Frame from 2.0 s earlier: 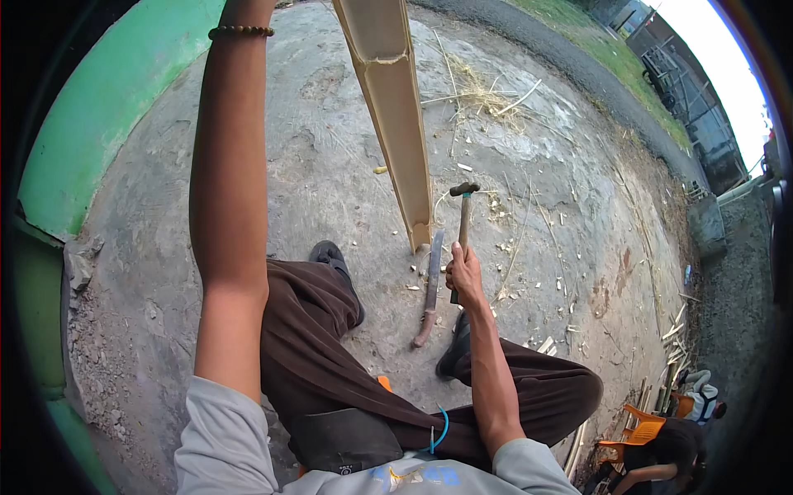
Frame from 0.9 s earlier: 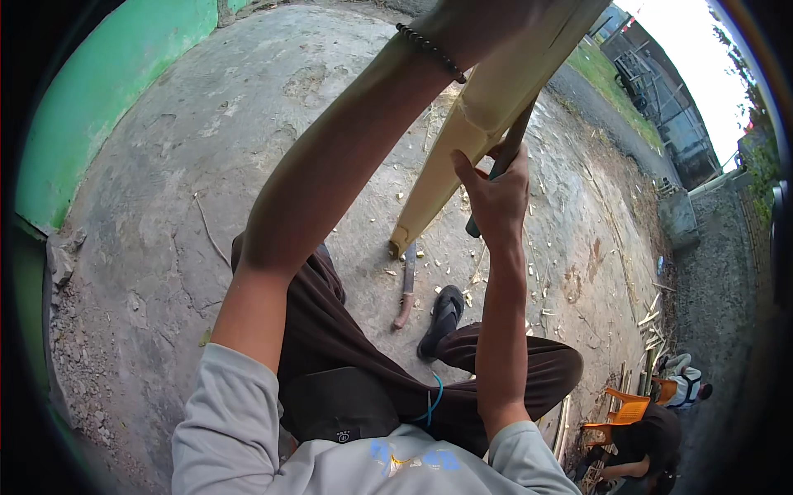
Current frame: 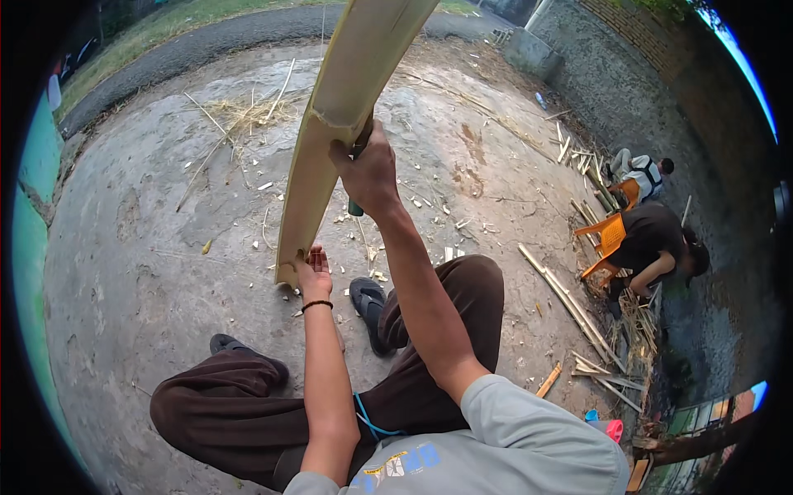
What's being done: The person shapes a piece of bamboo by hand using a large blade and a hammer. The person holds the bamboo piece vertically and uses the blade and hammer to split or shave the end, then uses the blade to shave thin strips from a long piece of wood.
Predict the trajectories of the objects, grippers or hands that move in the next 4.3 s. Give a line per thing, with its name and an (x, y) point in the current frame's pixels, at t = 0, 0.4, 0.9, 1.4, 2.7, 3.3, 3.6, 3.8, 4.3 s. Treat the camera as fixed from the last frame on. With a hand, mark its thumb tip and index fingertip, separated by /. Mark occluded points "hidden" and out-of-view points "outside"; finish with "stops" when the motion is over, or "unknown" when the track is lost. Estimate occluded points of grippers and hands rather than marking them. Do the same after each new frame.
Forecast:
split bamboo half: (320, 155) (313, 159) (156, 123) (152, 213) (154, 242) (159, 264) stops
hammer with teal grip: (362, 148) (399, 164) (389, 216) (361, 215) (292, 315) (238, 256) (242, 278) (222, 255) (257, 279)
left hand: (293, 246)/(307, 248) (207, 232)/(215, 230) (152, 150)/(133, 141) (132, 162)/(116, 149) (132, 213)/(114, 209) (122, 210)/(107, 208) (119, 213)/(106, 213) (124, 207)/(111, 208) (129, 207)/(114, 206)
right hand: (335, 141)/(353, 126) (380, 150)/(379, 152) (379, 192)/(369, 215) (349, 201)/(349, 220) (286, 314)/(299, 311) (241, 282)/(249, 278) (245, 288)/(255, 284) (231, 277)/(239, 274) (260, 287)/(273, 286)

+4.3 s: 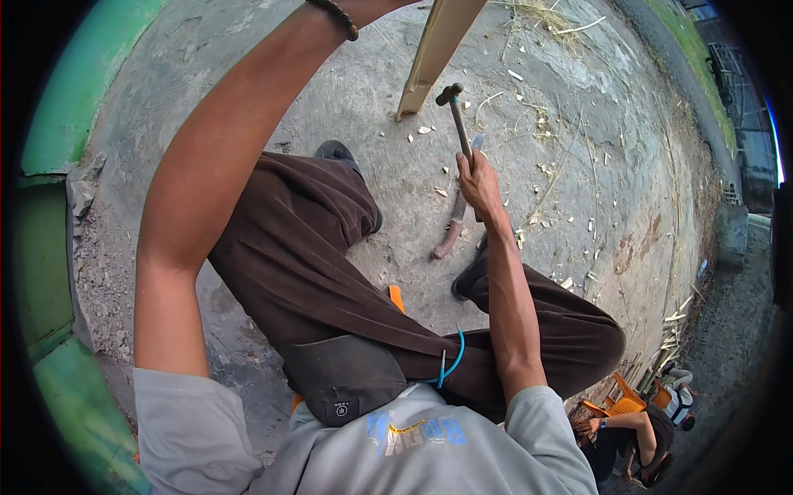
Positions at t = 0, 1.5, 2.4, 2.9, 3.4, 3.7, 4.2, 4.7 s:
split bamboo half: (444, 35) (427, 21) outside outside outside outside outside outside
hammer with teal grip: (463, 140) (439, 181) (428, 206) (430, 208) (431, 209) (432, 210) stops
right hand: (460, 149)/(468, 160) (435, 180)/(444, 194) (435, 215)/(441, 210) (437, 210)/(441, 207) (438, 210)/(443, 209) (437, 209)/(445, 208) (422, 219)/(436, 210) (437, 206)/(445, 204)

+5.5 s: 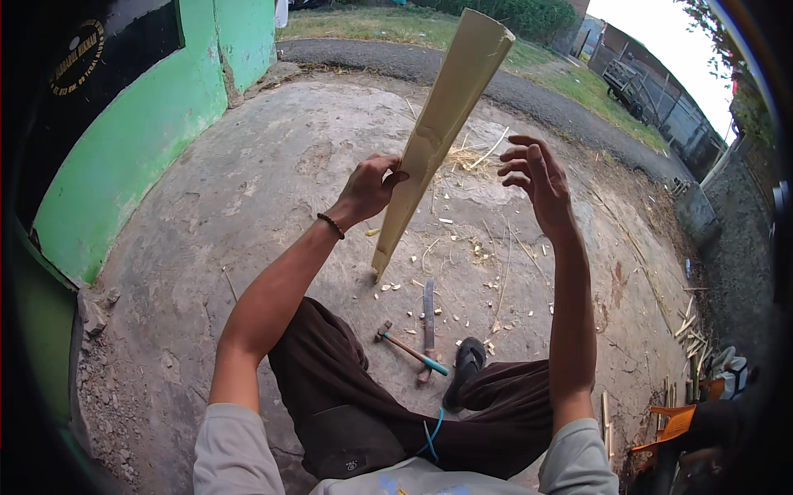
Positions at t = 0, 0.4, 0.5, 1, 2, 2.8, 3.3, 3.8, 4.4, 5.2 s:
split bamboo half: (423, 158) (494, 196) (499, 202) (526, 226) (551, 249) (579, 234) (570, 224) (521, 174) (471, 162) (446, 155)
machete with wooden handle: (429, 332) (429, 332) (429, 332) (429, 332) (429, 332) (392, 300) (335, 184) (458, 1) (454, 22) (436, 24)
left hand: (402, 171)/(405, 165) (462, 198)/(471, 191) (470, 204)/(481, 196) (516, 213)/(516, 196) (430, 373)/(423, 361) (385, 315)/(369, 308) (329, 186)/(306, 187) (348, 36)/(339, 84) (395, 30)/(356, 57) (403, 28)/(339, 58)
right hand: (530, 148)/(508, 141) (537, 189)/(545, 127) (542, 187)/(543, 136) (588, 174)/(592, 141) (655, 198)/(631, 181) (646, 217)/(643, 197) (579, 218)/(586, 204) (556, 150)/(549, 116) (520, 109)/(508, 94) (492, 112)/(490, 100)

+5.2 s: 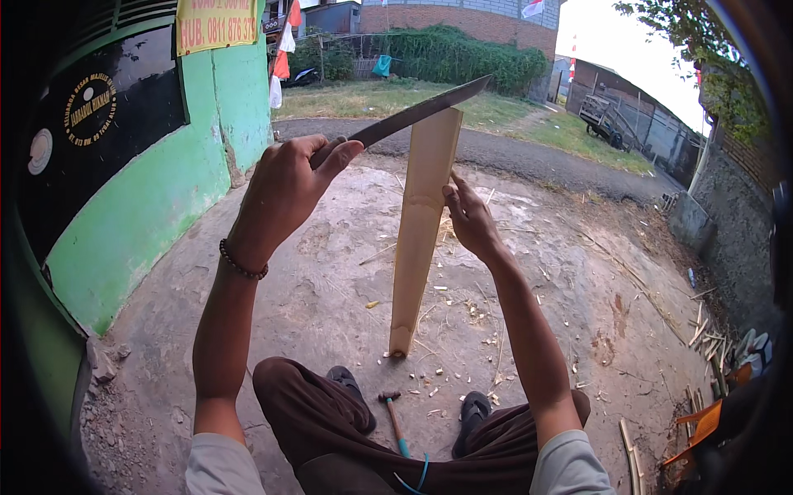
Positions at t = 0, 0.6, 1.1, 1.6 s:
split bamboo half: (419, 229) (428, 229) (434, 228) (437, 229)
machete with wooden handle: (390, 125) (390, 105) (400, 111) (397, 114)
left hand: (359, 143)/(321, 165) (363, 109)/(316, 136) (365, 116)/(325, 137) (343, 120)/(312, 147)
right hand: (450, 187)/(451, 175) (493, 143)/(445, 138) (487, 132)/(430, 134) (485, 134)/(432, 140)

